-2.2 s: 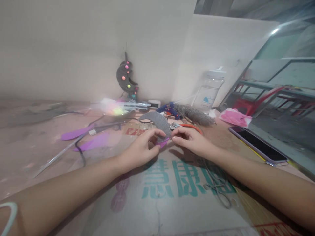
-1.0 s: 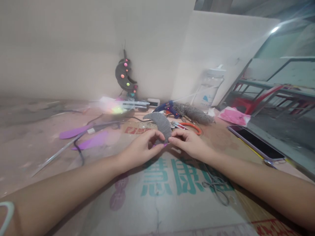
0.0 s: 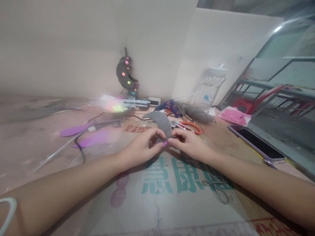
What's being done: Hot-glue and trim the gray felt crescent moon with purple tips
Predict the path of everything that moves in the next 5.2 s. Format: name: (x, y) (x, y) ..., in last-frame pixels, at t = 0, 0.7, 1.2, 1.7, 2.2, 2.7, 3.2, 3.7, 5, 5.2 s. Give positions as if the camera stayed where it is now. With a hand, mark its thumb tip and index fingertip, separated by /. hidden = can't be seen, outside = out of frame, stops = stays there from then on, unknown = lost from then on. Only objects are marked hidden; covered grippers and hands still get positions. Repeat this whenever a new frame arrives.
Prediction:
left hand: (162, 144)/(164, 139) (157, 146)/(163, 135) (167, 144)/(164, 135) (162, 140)/(161, 140) (159, 131)/(156, 139) (161, 137)/(158, 143) (162, 135)/(156, 142) (161, 135)/(155, 142) (160, 134)/(154, 142) (161, 132)/(155, 142)
right hand: (167, 141)/(172, 144) (170, 134)/(174, 141) (172, 131)/(176, 138) (173, 130)/(178, 138) (173, 130)/(177, 138) (172, 131)/(176, 139) (171, 132)/(174, 141) (167, 140)/(170, 143) (168, 138)/(170, 142) (169, 136)/(170, 140)

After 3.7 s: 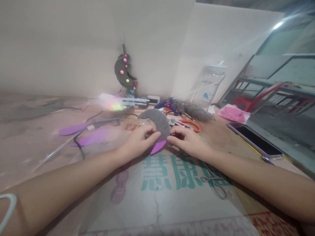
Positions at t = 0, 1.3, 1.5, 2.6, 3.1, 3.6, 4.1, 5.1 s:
gray yarn-wrapped crescent with purple tip: (162, 124) (161, 123) (160, 121) (163, 123) (165, 122) (166, 122) (168, 118) (162, 122)
left hand: (160, 133)/(154, 140) (160, 132)/(153, 140) (160, 130)/(154, 140) (163, 139)/(156, 142) (159, 137)/(159, 135) (158, 134)/(157, 138) (146, 119)/(145, 130) (160, 131)/(156, 139)
right hand: (166, 138)/(169, 141) (167, 136)/(170, 140) (168, 134)/(169, 138) (169, 132)/(172, 138) (170, 130)/(174, 136) (171, 130)/(174, 136) (173, 127)/(176, 134) (170, 130)/(172, 139)

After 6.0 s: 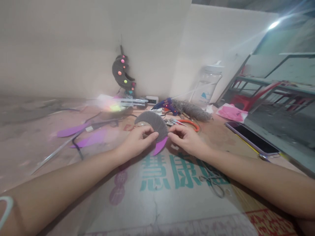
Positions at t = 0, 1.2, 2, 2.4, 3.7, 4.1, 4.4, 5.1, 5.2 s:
gray yarn-wrapped crescent with purple tip: (158, 123) (158, 123) (157, 121) (157, 124) (139, 115) (141, 115) stops
blue hot glue gun: (166, 104) (166, 104) (166, 104) (166, 104) (166, 104) (165, 103) (166, 100) (184, 123) (184, 125)
loose gray yarn strand: (212, 179) (211, 178) (211, 178) (211, 178) (199, 167) stops
left hand: (159, 133)/(153, 141) (159, 133)/(152, 141) (157, 130)/(153, 138) (160, 134)/(156, 137) (147, 119)/(147, 126) stops
right hand: (167, 134)/(168, 138) (166, 135)/(167, 138) (165, 138)/(165, 139) (169, 136)/(171, 141) (192, 118)/(191, 116) (167, 109)/(167, 107) (165, 108)/(166, 109) (181, 129)/(181, 130) (180, 131)/(179, 132)

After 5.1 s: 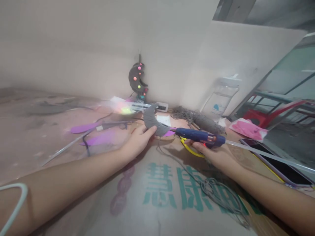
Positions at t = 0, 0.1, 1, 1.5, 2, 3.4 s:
blue hot glue gun: (198, 136) (197, 138) (191, 148) stops
right hand: (192, 141)/(191, 142) (191, 144)/(189, 144) (183, 152)/(188, 150) (183, 152)/(187, 149) (182, 153)/(187, 150) (183, 151)/(189, 151)

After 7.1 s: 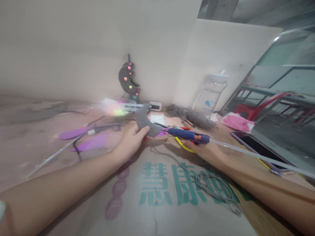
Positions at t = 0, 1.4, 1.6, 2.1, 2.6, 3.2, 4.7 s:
gray yarn-wrapped crescent with purple tip: (144, 123) (145, 124) (147, 126) (147, 125) (147, 124) (145, 123) (143, 115)
blue hot glue gun: (188, 135) (189, 128) (193, 115) (168, 108) (167, 109) (168, 111) (168, 111)
loose gray yarn strand: (206, 182) (206, 182) (206, 182) (206, 182) (206, 182) (206, 182) (207, 193)
left hand: (149, 127)/(147, 134) (150, 128)/(147, 134) (150, 128)/(147, 135) (151, 128)/(148, 134) (151, 128)/(148, 135) (152, 127)/(150, 134) (152, 134)/(151, 123)
right hand: (181, 140)/(181, 135) (184, 132)/(185, 135) (191, 120)/(189, 132) (169, 113)/(168, 115) (170, 114)/(172, 114) (158, 156)/(163, 150) (161, 145)/(161, 135)

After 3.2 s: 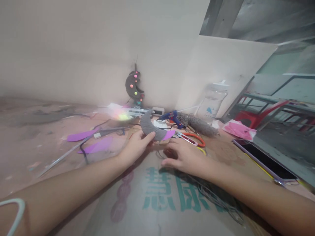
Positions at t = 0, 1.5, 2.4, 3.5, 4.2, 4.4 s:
gray yarn-wrapped crescent with purple tip: (150, 128) (148, 121) (155, 129) (155, 129) (159, 133) (160, 134)
loose gray yarn strand: (209, 193) (210, 200) (210, 194) (212, 187) stops
left hand: (156, 132)/(153, 139) (156, 139)/(155, 128) (163, 148)/(159, 140) (162, 147)/(159, 139) (161, 153)/(162, 144) (155, 144)/(161, 144)
right hand: (161, 161)/(166, 155) (164, 150)/(164, 140) (179, 137)/(180, 144) (182, 140)/(185, 142) (180, 139)/(183, 139) (178, 138)/(179, 141)

